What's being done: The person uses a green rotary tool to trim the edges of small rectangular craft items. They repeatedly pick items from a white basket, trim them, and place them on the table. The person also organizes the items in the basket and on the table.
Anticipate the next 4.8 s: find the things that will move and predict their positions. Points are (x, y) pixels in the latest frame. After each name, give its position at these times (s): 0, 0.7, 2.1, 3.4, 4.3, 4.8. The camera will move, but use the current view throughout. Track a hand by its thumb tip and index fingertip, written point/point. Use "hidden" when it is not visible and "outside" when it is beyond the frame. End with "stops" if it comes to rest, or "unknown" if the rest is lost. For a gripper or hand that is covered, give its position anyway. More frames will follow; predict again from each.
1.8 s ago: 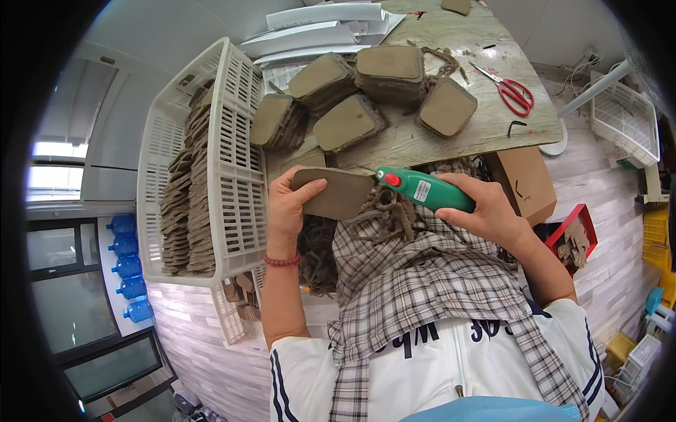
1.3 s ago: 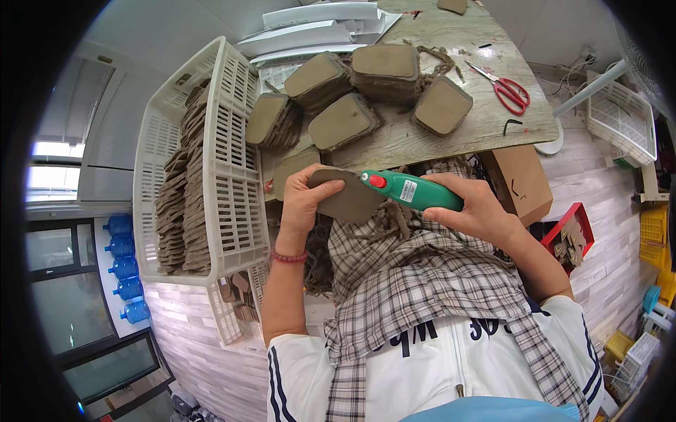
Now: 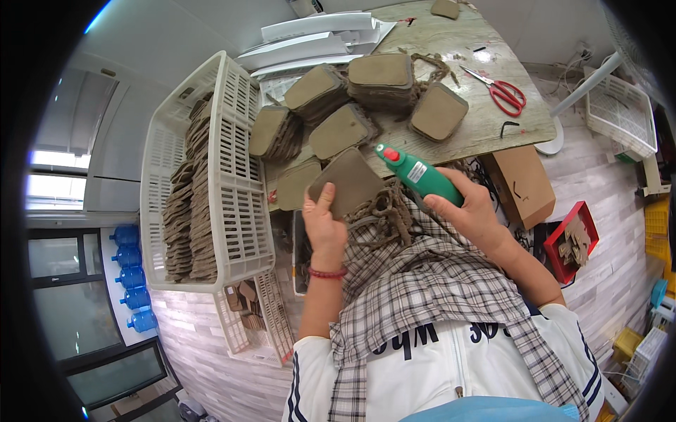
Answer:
green electric trimming tool: (419, 175) (449, 170) (445, 171) (464, 185) (457, 205) (453, 219)
brown rectangular fabric pad: (345, 183) hidden (298, 181) stops
brown rectangular fabric pad: (340, 131) (343, 132) (352, 125) (387, 180) (382, 219) (390, 231)
left hand: (329, 184)/(320, 175) (332, 151)/(319, 126) (367, 137)/(341, 123) (379, 182)/(380, 162) (375, 215)/(372, 200) (385, 226)/(381, 215)
right hand: (429, 202)/(435, 174) (454, 194)/(460, 174) (453, 195)/(455, 176) (476, 210)/(476, 181) (473, 224)/(467, 207) (471, 236)/(465, 210)

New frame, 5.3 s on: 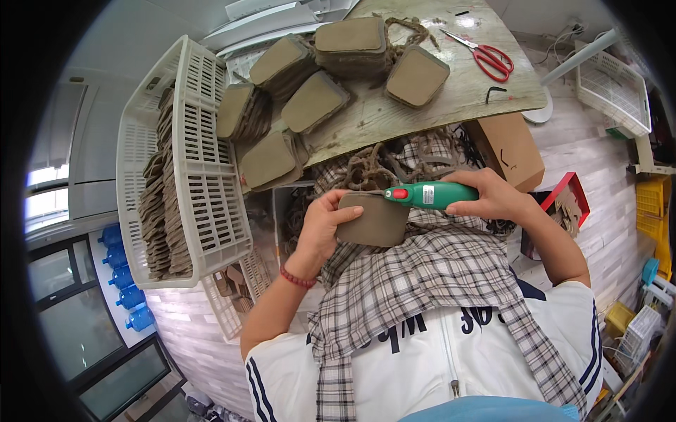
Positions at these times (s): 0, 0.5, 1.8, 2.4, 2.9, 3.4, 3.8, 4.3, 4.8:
green electric trimming tool: (431, 195) (415, 184) (427, 145) (418, 136) (426, 119) (452, 129) (447, 153) (437, 158) (438, 170)
brown rectangular fabric pad: (373, 219) (372, 216) (261, 160) stops
brown rectangular fabric pad: (314, 101) (314, 101) (287, 94) (307, 86) (347, 95) (358, 121) (365, 148) (368, 177) (345, 176)
left hand: (361, 207)/(358, 195) (361, 199)/(362, 193) (291, 106)/(282, 104) (327, 100)/(303, 89) (366, 113)/(347, 97) (361, 145)/(350, 114) (357, 169)/(356, 130) (352, 190)/(362, 158) (334, 160)/(331, 155)
right hand: (450, 212)/(444, 186) (439, 203)/(430, 171) (439, 170)/(439, 153) (428, 164)/(430, 143) (435, 149)/(437, 128) (467, 158)/(464, 133) (462, 179)/(463, 147) (454, 180)/(447, 158) (457, 190)/(448, 168)

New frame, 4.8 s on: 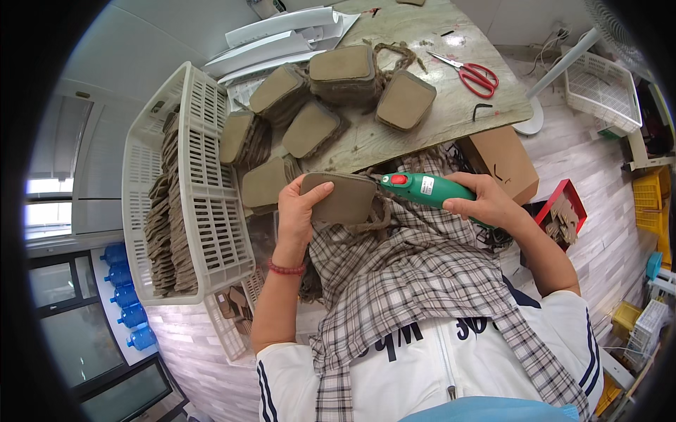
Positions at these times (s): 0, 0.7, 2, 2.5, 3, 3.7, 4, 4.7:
green electric trimming tool: (428, 189) (414, 192) (422, 168) (413, 164) (412, 159) (433, 154) (437, 172) (424, 180)
brown rectangular fabric pad: (339, 198) (350, 206) (261, 180) stops
brown rectangular fabric pad: (311, 129) (311, 129) (321, 127) (308, 122) (328, 124) (349, 154) (352, 169) (359, 203)
left hand: (330, 184)/(327, 179) (347, 193)/(346, 187) (307, 145)/(291, 132) (324, 137)/(303, 124) (348, 138)/(322, 123) (357, 173)/(344, 146) (348, 188)/(342, 156) (349, 213)/(353, 184)
right hand: (446, 206)/(438, 186) (435, 211)/(429, 186) (433, 187)/(432, 174) (422, 188)/(425, 168) (420, 185)/(424, 165) (445, 180)/(445, 157) (451, 197)/(450, 165) (442, 200)/(435, 177)

